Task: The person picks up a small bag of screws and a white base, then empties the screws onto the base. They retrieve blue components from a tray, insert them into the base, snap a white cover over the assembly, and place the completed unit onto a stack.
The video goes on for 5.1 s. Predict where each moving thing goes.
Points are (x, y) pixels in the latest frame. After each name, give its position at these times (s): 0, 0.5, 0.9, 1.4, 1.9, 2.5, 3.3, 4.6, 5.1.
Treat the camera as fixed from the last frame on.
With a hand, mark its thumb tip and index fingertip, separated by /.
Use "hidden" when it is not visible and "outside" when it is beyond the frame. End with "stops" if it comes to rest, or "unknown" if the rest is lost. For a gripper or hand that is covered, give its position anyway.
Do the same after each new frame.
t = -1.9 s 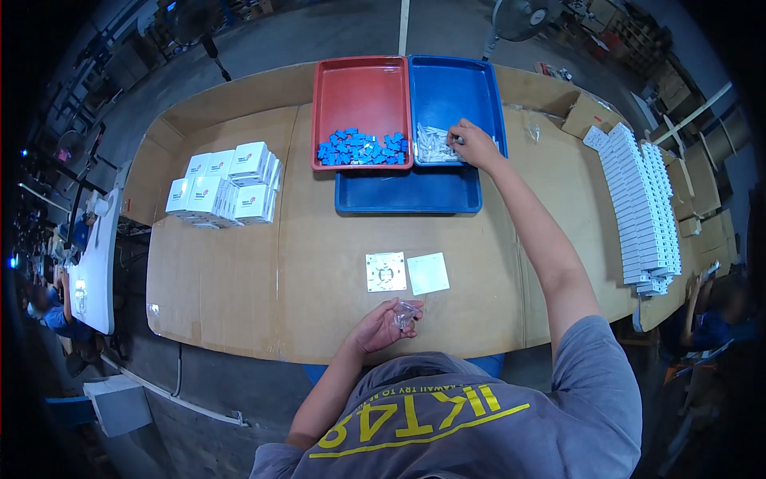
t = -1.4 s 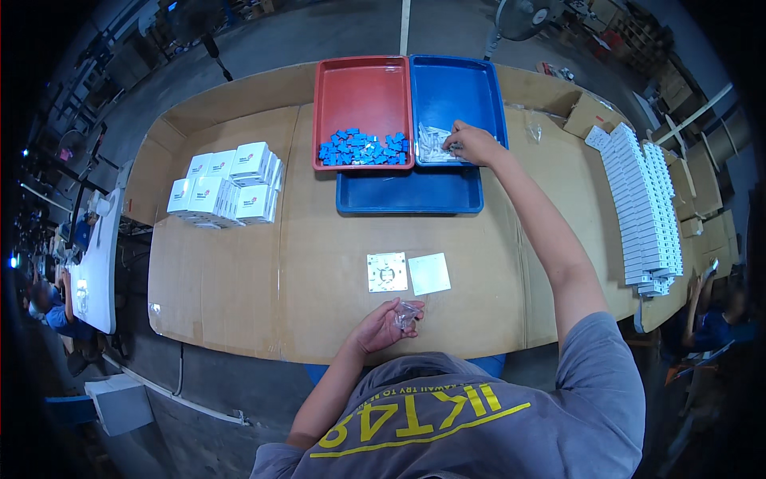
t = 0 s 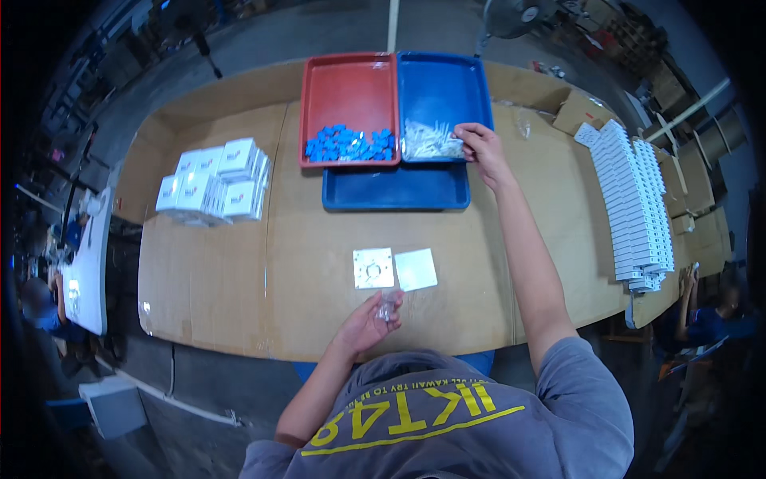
small clear plastic bag: (387, 308) (399, 284) (401, 287) (402, 288) (397, 289) (391, 298) (388, 289) (400, 297) (403, 292)
white plastic wall plug: (456, 135) (410, 266) (405, 281) (400, 298) (393, 300) (388, 309) hidden hidden hidden
left hand: (376, 292)/(401, 293) (385, 267)/(409, 271) (392, 270)/(412, 274) (391, 268)/(413, 269) (383, 271)/(411, 275) (379, 282)/(405, 284) (374, 275)/(400, 274) (394, 279)/(413, 279) (394, 276)/(414, 275)
right hand: (460, 132)/(456, 130) (416, 260)/(415, 257) (408, 273)/(404, 277) (399, 265)/(399, 281) (425, 219)/(422, 221) (458, 140)/(454, 132) (459, 198)/(457, 192) (401, 283)/(403, 296) (397, 273)/(399, 285)

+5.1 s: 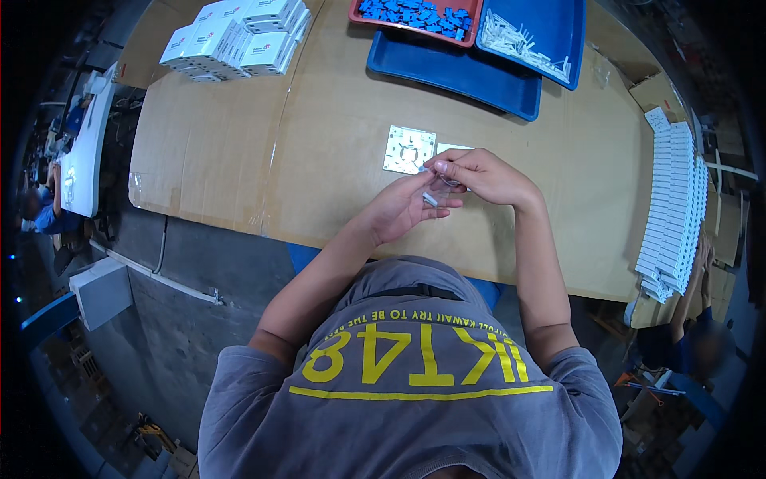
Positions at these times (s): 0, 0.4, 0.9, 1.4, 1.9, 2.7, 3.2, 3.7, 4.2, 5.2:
small clear plastic bag: (437, 190) (428, 191) (429, 203) (430, 203) (427, 204) (431, 195) (430, 193) (431, 191) (435, 187) (432, 195)
white plastic wall plug: hidden hidden hidden hidden hidden (488, 111) (438, 181) hidden hidden hidden
left hand: (430, 169)/(452, 175) (421, 169)/(448, 179) (423, 184)/(447, 197) (427, 186)/(449, 196) (423, 184)/(447, 196) (417, 178)/(445, 187) (423, 174)/(447, 185) (426, 174)/(449, 179) (431, 179)/(455, 181) (431, 171)/(454, 179)
right hand: (439, 166)/(433, 181) (480, 114)/(470, 117) (520, 50)/(522, 50) (519, 50)/(522, 45) (522, 49)/(526, 48) (495, 115)/(491, 109) (450, 184)/(446, 178) (443, 181)/(431, 185) (444, 172)/(432, 178) (437, 176)/(427, 186)

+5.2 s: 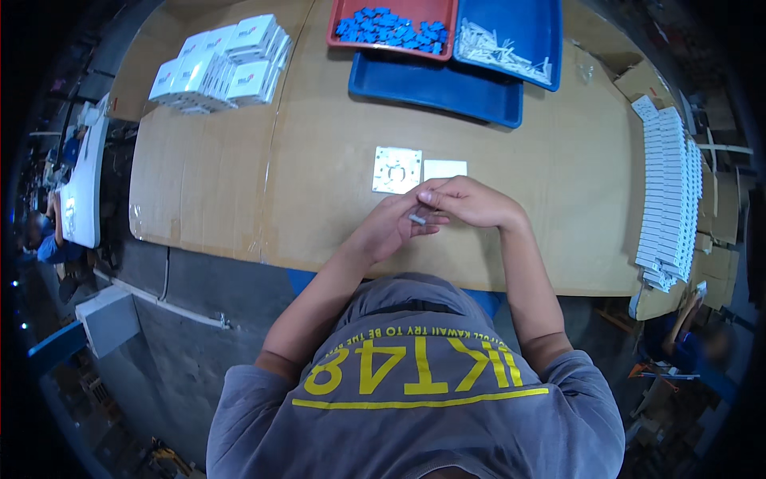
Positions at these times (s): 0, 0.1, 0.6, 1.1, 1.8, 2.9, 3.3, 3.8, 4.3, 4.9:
small clear plastic bag: (421, 213) (421, 213) (426, 220) (424, 228) (432, 228) (431, 210) (434, 206) (434, 203) (424, 211) (427, 211)
white plastic wall plug: hidden hidden hidden (498, 52) (534, 62) hidden hidden hidden hidden hidden
left hand: (419, 190)/(442, 195) (415, 189)/(439, 195) (423, 211)/(440, 208) (423, 216)/(442, 222) (415, 208)/(448, 218) (420, 192)/(442, 202) (430, 204)/(449, 196) (434, 206)/(449, 200) (419, 191)/(440, 197) (422, 192)/(442, 195)
right hand: (424, 194)/(416, 205) (427, 190)/(419, 201) (518, 75)/(514, 67) (500, 53)/(499, 48) (539, 66)/(539, 54) (437, 206)/(430, 207) (441, 202)/(430, 199) (442, 199)/(435, 191) (434, 206)/(428, 208) (431, 196)/(419, 203)

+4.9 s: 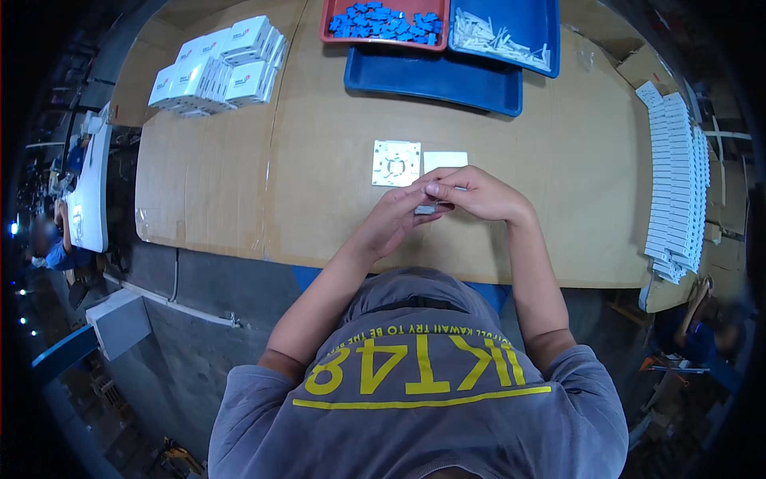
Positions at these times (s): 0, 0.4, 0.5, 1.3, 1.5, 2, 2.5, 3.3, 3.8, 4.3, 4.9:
small clear plastic bag: (427, 204) (428, 200) (423, 199) (416, 212) (420, 209) (425, 209) (428, 190) (428, 198) (424, 195) (413, 190) (413, 184)
white plastic wall plug: hidden hidden hidden hidden hidden (514, 64) (474, 165) hidden hidden hidden hidden
left hand: (421, 184)/(442, 187) (418, 183)/(441, 186) (416, 182)/(442, 186) (412, 196)/(434, 200) (415, 194)/(438, 199) (416, 190)/(441, 193) (411, 168)/(444, 177) (419, 178)/(442, 188) (420, 185)/(440, 193) (404, 181)/(410, 178) (399, 174)/(406, 170)
right hand: (429, 188)/(419, 196) (439, 175)/(430, 179) (462, 133)/(453, 132) (504, 36)/(501, 32) (514, 36)/(513, 31) (528, 76)/(523, 69) (483, 168)/(482, 158) (439, 188)/(435, 186) (439, 192)/(438, 188) (420, 181)/(424, 157) (426, 174)/(423, 168)

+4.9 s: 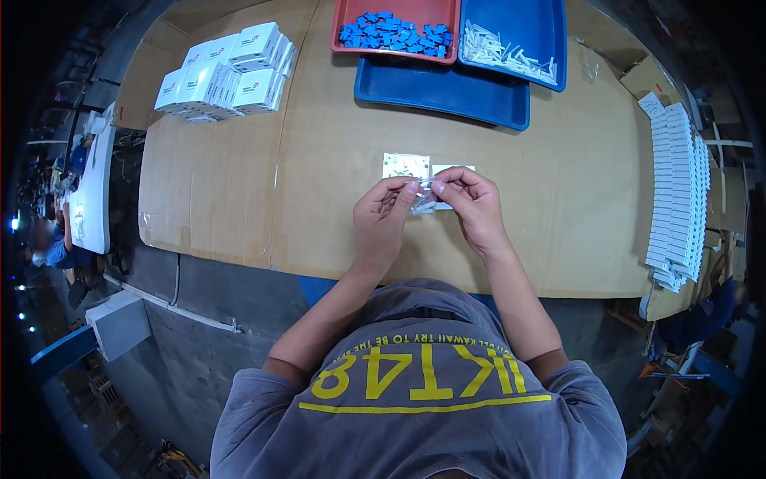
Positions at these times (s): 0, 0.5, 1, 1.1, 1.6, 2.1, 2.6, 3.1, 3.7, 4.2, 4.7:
small clear plastic bag: (424, 196) (424, 193) (421, 196) (422, 196) (428, 200) (427, 200) (425, 202) (434, 196) (445, 197) (442, 194) (436, 198)
left hand: (410, 186)/(416, 182) (409, 185)/(414, 176) (407, 185)/(411, 179) (408, 186)/(412, 179) (417, 191)/(421, 183) (415, 191)/(419, 185) (418, 190)/(421, 184) (413, 190)/(430, 195) (420, 198)/(425, 192) (421, 199)/(422, 195) (416, 195)/(415, 182)
right hand: (436, 187)/(434, 180) (437, 183)/(436, 179) (428, 190)/(427, 182) (430, 190)/(429, 182) (433, 191)/(431, 184) (432, 191)/(431, 185) (434, 193)/(433, 189) (450, 202)/(446, 198) (440, 206)/(447, 193) (430, 203)/(434, 182) (429, 202)/(431, 193)

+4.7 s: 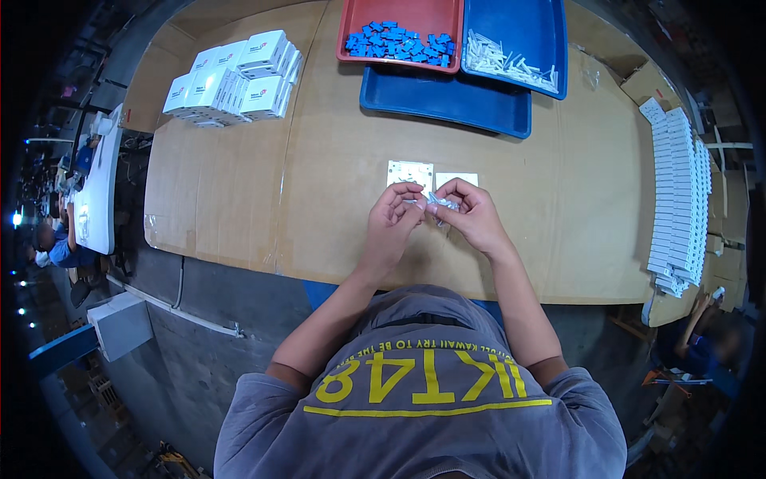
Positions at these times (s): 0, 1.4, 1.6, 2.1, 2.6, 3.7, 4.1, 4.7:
small clear plastic bag: (439, 205) (427, 199) (429, 201) (430, 198) (428, 196) (415, 205) stops
left hand: (420, 202)/(419, 189) (414, 199)/(413, 181) (421, 207)/(420, 186) (414, 200)/(413, 188) (418, 201)/(414, 181) (400, 191)/(401, 186) (406, 196)/(405, 188) (410, 205)/(406, 183)
right hand: (432, 209)/(434, 201) (439, 197)/(433, 182) (440, 199)/(433, 183) (437, 201)/(435, 180) (440, 200)/(438, 179) (429, 209)/(429, 199) (426, 217)/(424, 211) (426, 219)/(420, 197)

